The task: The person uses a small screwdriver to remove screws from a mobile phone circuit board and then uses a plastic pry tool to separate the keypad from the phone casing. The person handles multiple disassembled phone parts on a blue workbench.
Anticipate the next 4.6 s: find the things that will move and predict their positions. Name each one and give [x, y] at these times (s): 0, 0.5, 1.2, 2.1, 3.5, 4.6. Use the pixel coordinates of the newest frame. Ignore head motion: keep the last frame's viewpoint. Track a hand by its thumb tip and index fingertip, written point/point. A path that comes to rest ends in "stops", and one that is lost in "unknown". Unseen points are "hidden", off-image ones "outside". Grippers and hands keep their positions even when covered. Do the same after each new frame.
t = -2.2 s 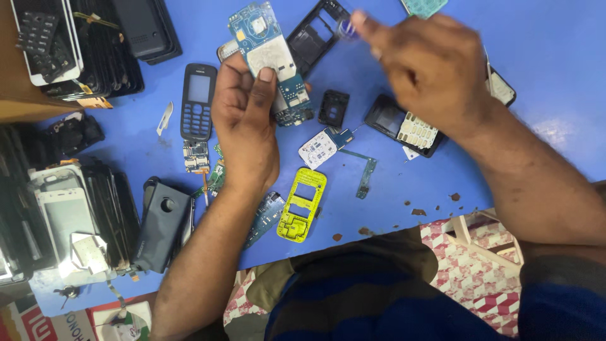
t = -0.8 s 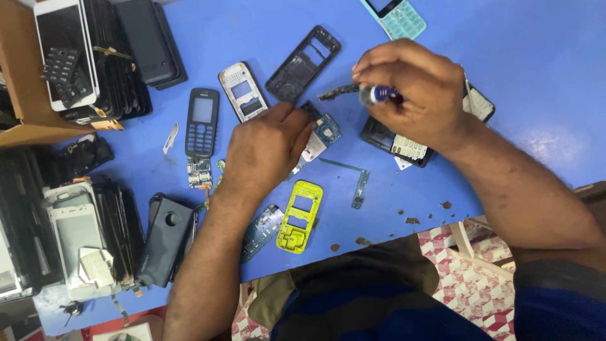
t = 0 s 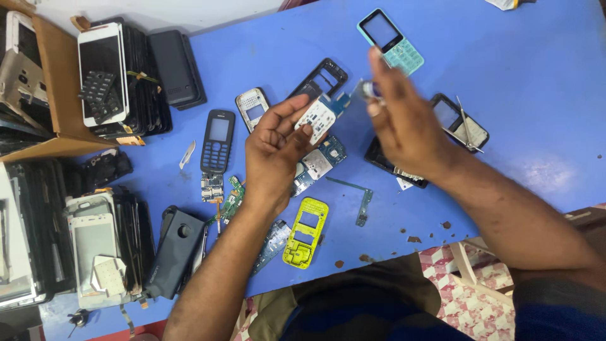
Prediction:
blue and white toothbrush: [371, 92] hidden hidden [388, 88] [381, 101] [378, 98]
small blue circuit board with white keypad film: [320, 117] [323, 114] [330, 113] [332, 105] [334, 133] [342, 138]
left hand: [309, 128]/[305, 99] [310, 132]/[305, 97] [298, 135]/[308, 97] [309, 128]/[318, 108] [324, 137]/[321, 120] [328, 135]/[329, 126]
right hand: [371, 110]/[366, 62] [353, 127]/[323, 110] [355, 132]/[321, 116] [374, 98]/[383, 54] [357, 120]/[352, 88] [351, 121]/[350, 80]

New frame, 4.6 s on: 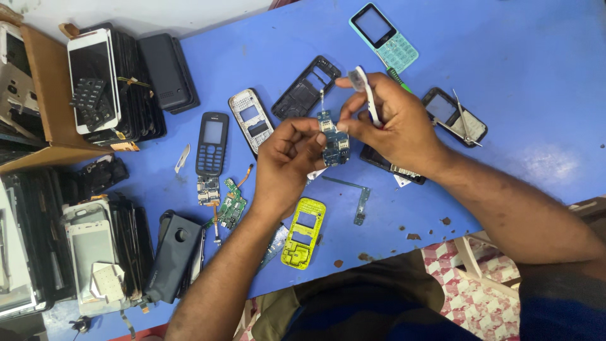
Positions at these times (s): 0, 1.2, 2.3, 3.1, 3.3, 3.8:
blue and white toothbrush: [369, 99] [334, 147] [341, 120] [308, 115] [311, 111] [318, 100]
small blue circuit board with white keypad film: [333, 141] [308, 128] [318, 138] [304, 128] [304, 123] [296, 125]
left hand: [321, 138]/[321, 128] [296, 124]/[292, 111] [288, 123]/[310, 111] [288, 117]/[294, 110] [295, 123]/[295, 114] [281, 118]/[274, 112]
right hand: [343, 123]/[340, 82] [344, 156]/[300, 158] [345, 133]/[304, 123] [348, 129]/[308, 114] [338, 145]/[301, 138] [348, 120]/[314, 108]

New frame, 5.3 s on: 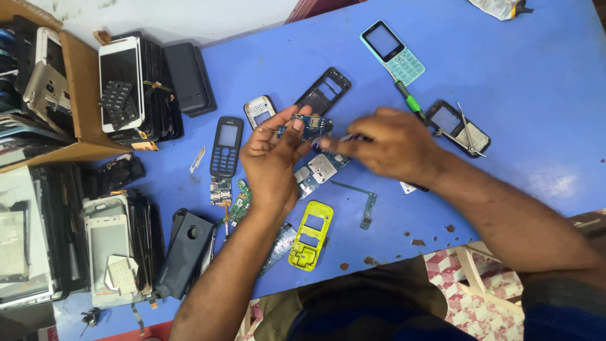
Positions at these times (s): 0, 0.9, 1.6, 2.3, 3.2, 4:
blue and white toothbrush: [348, 139] [328, 122] [324, 127] [333, 134] [359, 138] [358, 134]
small blue circuit board with white keypad film: [311, 127] [309, 127] [303, 131] [304, 130] [297, 135] [300, 144]
left hand: [295, 121]/[293, 109] [295, 121]/[293, 108] [287, 122]/[285, 108] [284, 121]/[282, 111] [286, 124]/[282, 116] [288, 127]/[283, 118]
right hand: [351, 145]/[324, 145] [357, 129]/[337, 123] [351, 136]/[333, 126] [347, 150]/[346, 150] [358, 148]/[343, 143] [360, 143]/[346, 142]

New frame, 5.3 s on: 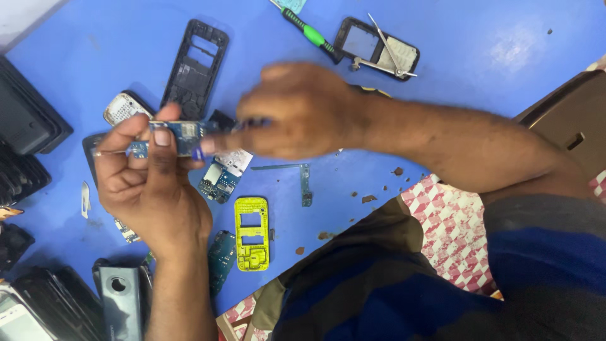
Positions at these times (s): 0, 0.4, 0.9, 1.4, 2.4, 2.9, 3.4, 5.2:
blue and white toothbrush: [241, 127] [240, 132] [201, 148] [200, 110] hidden hidden hidden hidden
small blue circuit board with white keypad film: [182, 138] [185, 138] [188, 134] [192, 132] [230, 110] hidden hidden [249, 126]
left hand: [158, 131]/[140, 123] [164, 133]/[143, 125] [156, 137]/[136, 125] [164, 130]/[147, 118] [232, 129]/[187, 90] [223, 139]/[202, 131] [301, 167]/[297, 133] [286, 149]/[282, 137]
right hand: [237, 143]/[200, 155] [238, 139]/[205, 150] [238, 129]/[207, 141] [251, 102]/[213, 120] [294, 21]/[297, 32] outside/[318, 7] outside/[293, 4] unknown

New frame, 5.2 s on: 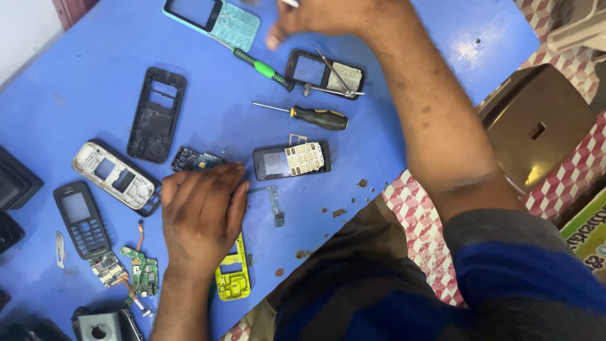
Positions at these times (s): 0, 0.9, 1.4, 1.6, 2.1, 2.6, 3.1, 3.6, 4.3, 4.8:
blue and white toothbrush: hidden [279, 20] [277, 24] [275, 15] [271, 8] outside [237, 49] [190, 76] [151, 126] [204, 149]
black phone front casing with grey keypad: [325, 74] [317, 80] [315, 82] [312, 76] [301, 77] [281, 17] [187, 138] [186, 152] [182, 141] [181, 190]
left hand: [246, 182]/[239, 171] [240, 180]/[229, 167] [242, 182]/[229, 169] [241, 181]/[230, 170] [242, 185]/[231, 174] [241, 183]/[231, 173] [209, 165]/[175, 117] [203, 154]/[179, 115] [197, 152]/[160, 112] [176, 174]/[130, 131]

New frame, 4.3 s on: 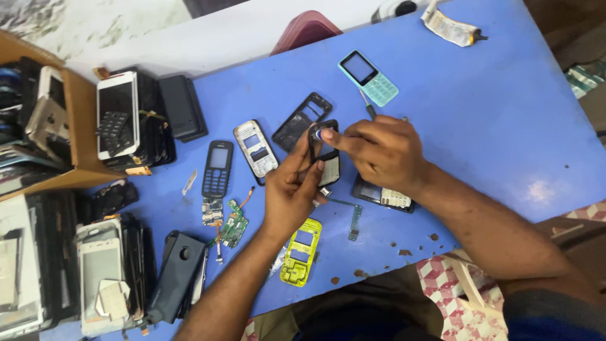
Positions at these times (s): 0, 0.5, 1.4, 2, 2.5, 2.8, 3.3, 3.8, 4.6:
blue and white toothbrush: [320, 135] [343, 162] hidden hidden hidden hidden hidden hidden [345, 149]
black phone front casing with grey keypad: [325, 153] [292, 185] [257, 158] [265, 158] [290, 157] [294, 159] [296, 166] [305, 163] [330, 164]
left hand: [318, 169]/[308, 134] [300, 176]/[285, 138] [238, 146]/[252, 141] [254, 150]/[263, 140] [288, 165]/[278, 141] [292, 168]/[285, 141] [290, 175]/[278, 147] [301, 173]/[284, 146] [314, 176]/[304, 144]
right hand: [350, 139]/[332, 131] [331, 171]/[322, 165] [332, 173]/[326, 165] [336, 172]/[328, 166] [337, 167]/[325, 166] [338, 169]/[330, 164] [340, 170]/[335, 159] [337, 166]/[327, 155] [340, 148]/[324, 142]

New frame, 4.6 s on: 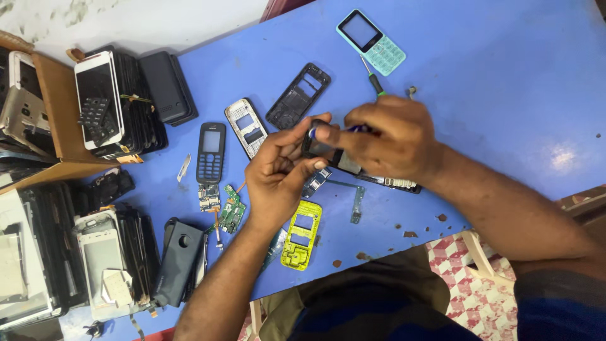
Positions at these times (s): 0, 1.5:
left hand: [317, 161]/[304, 127] [313, 158]/[301, 115]

